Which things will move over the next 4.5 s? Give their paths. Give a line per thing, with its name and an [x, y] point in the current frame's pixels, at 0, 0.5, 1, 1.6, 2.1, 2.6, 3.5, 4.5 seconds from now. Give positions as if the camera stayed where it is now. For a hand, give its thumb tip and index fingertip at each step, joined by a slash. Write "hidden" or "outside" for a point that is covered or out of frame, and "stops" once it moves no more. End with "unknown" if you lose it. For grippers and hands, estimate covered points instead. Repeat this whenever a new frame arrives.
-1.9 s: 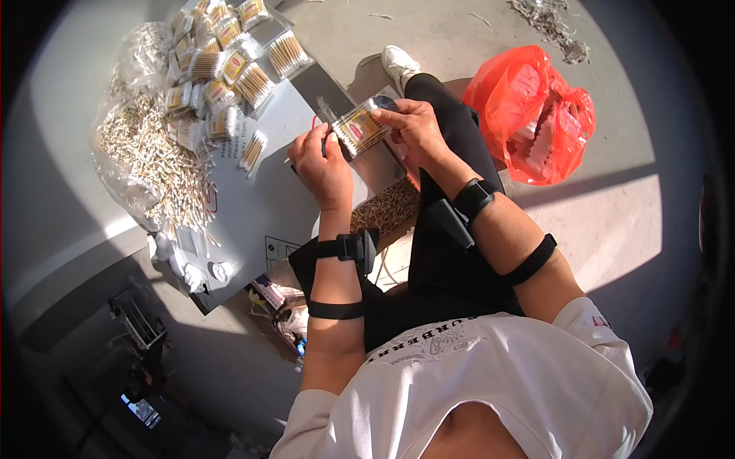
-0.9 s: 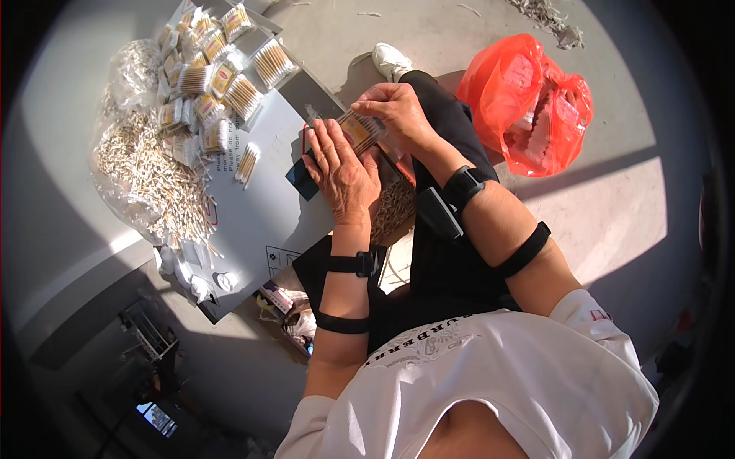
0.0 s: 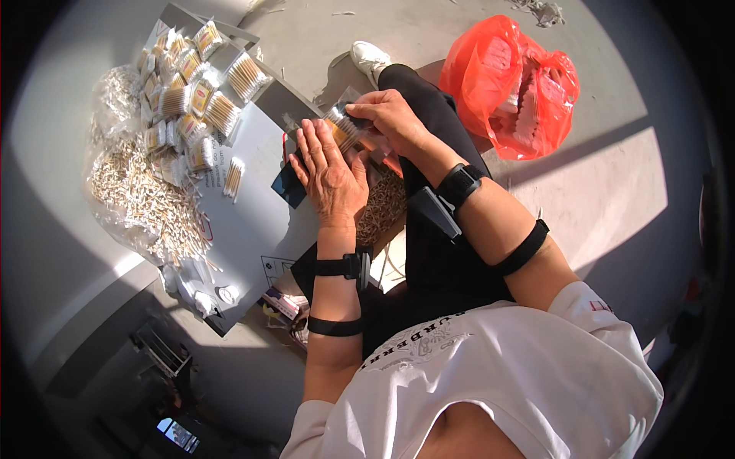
clear packet of cotton swabs with yellow label: [343, 127] [341, 129] [344, 131] [342, 129] [340, 129] [344, 131] [330, 138] [334, 137]
left hand: [363, 152]/[318, 121] [369, 151]/[318, 121] [367, 152]/[320, 119] [369, 151]/[321, 118] [369, 152]/[318, 120] [371, 151]/[319, 119] [309, 146]/[300, 122] [346, 156]/[299, 132]
right hand: [344, 106]/[347, 117] [337, 119]/[345, 122] [336, 108]/[341, 119] [347, 109]/[349, 116] [339, 117]/[347, 116] [334, 114]/[342, 121] [338, 105]/[340, 117] [331, 124]/[337, 121]

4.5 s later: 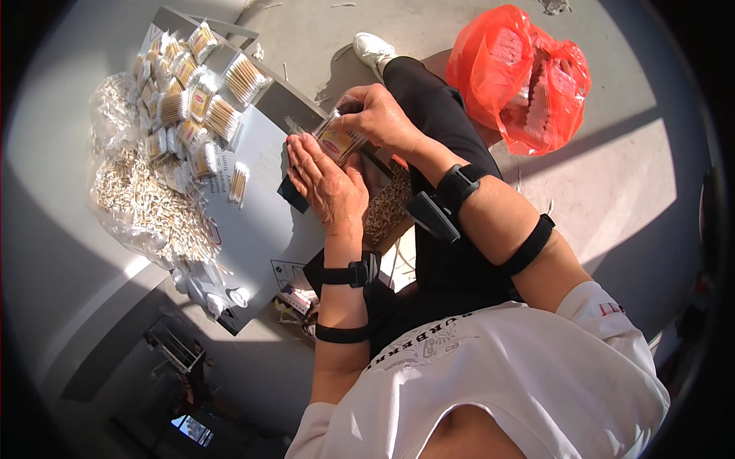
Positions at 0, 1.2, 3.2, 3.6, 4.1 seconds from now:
left hand: [352, 156]/[302, 135] [362, 156]/[311, 130] [293, 161]/[273, 145] [298, 159]/[275, 144] [366, 160]/[310, 134]
right hand: [335, 125]/[341, 121] [339, 104]/[343, 117] [331, 111]/[335, 125] [333, 107]/[336, 124] [336, 127]/[347, 134]

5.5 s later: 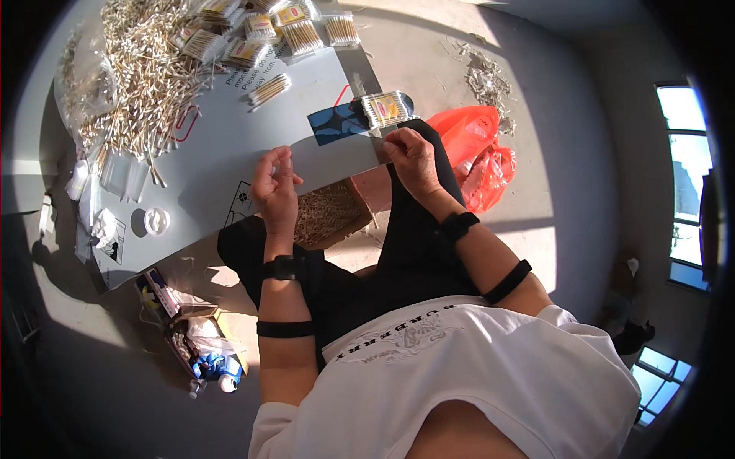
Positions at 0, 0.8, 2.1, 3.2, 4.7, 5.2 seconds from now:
small bunch of cotton swabs: [269, 90] [269, 90] [283, 113] [285, 117] [284, 120] [288, 126]
left hand: [287, 155]/[289, 148] [300, 164]/[301, 162] [300, 143]/[268, 107] [299, 147]/[272, 111] [301, 148]/[272, 115] [303, 151]/[273, 118]
right hand: [387, 146]/[389, 141] [317, 102]/[316, 93] [294, 106]/[288, 105] [296, 119]/[301, 117] [294, 118]/[290, 111] [292, 115]/[291, 112]

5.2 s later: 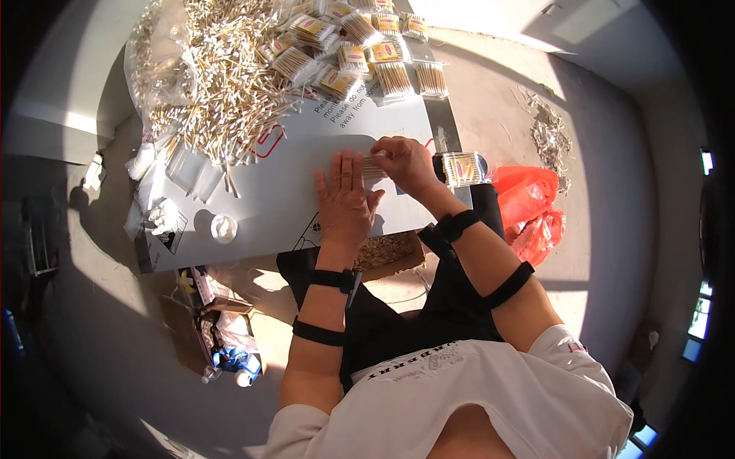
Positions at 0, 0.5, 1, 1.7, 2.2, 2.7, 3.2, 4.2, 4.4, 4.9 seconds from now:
single cotton swab: hidden hidden hidden [327, 119] [336, 137] [336, 138] [350, 149] hidden hidden hidden
left hand: [378, 190]/[355, 154] [380, 197]/[373, 166] [384, 192]/[361, 156] stops
right hand: [375, 155]/[373, 151] [301, 128]/[303, 127] [319, 125]/[320, 118] [344, 125]/[345, 122] [341, 134]/[347, 125] [342, 141]/[348, 136] [355, 148]/[359, 142] [365, 133]/[365, 134] [365, 132]/[364, 133] [394, 136]/[389, 133]

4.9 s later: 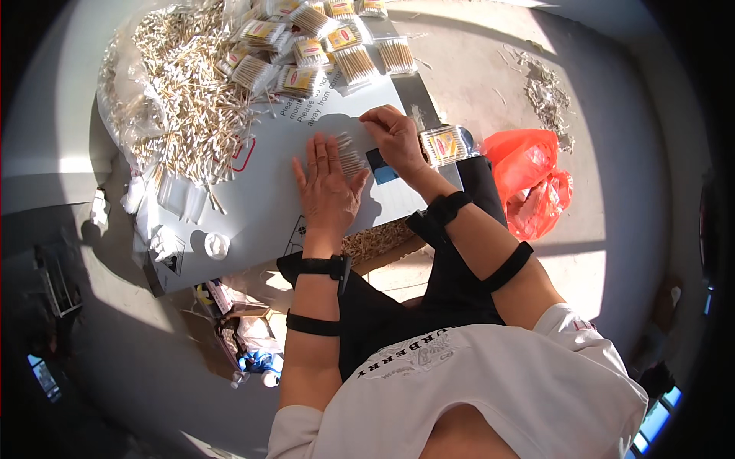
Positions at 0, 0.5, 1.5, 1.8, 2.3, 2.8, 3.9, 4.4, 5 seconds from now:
left hand: [364, 174]/[330, 141] [314, 153]/[288, 136] [359, 181]/[327, 148] [332, 154]/[304, 132] [356, 168]/[318, 137] [369, 187]/[334, 148] unknown
right hand: [367, 123]/[361, 121] [358, 125]/[350, 113] [354, 129]/[342, 118] [354, 129]/[343, 116] [362, 126]/[353, 113] [376, 174]/[372, 168] [372, 170]/[369, 164] [370, 159]/[367, 154] [366, 154]/[365, 151]

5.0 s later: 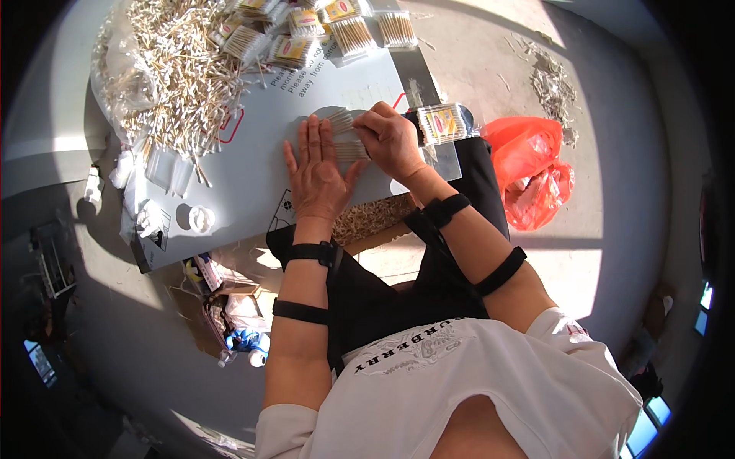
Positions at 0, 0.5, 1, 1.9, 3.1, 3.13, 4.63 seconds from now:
single cotton swab: hidden hidden hidden [338, 113] [322, 93] stops
right hand: [358, 128]/[357, 126] [356, 129]/[354, 124] [356, 132]/[355, 129] [354, 122]/[351, 116] [369, 154]/[369, 151] [369, 154]/[369, 150] [365, 153]/[363, 146]

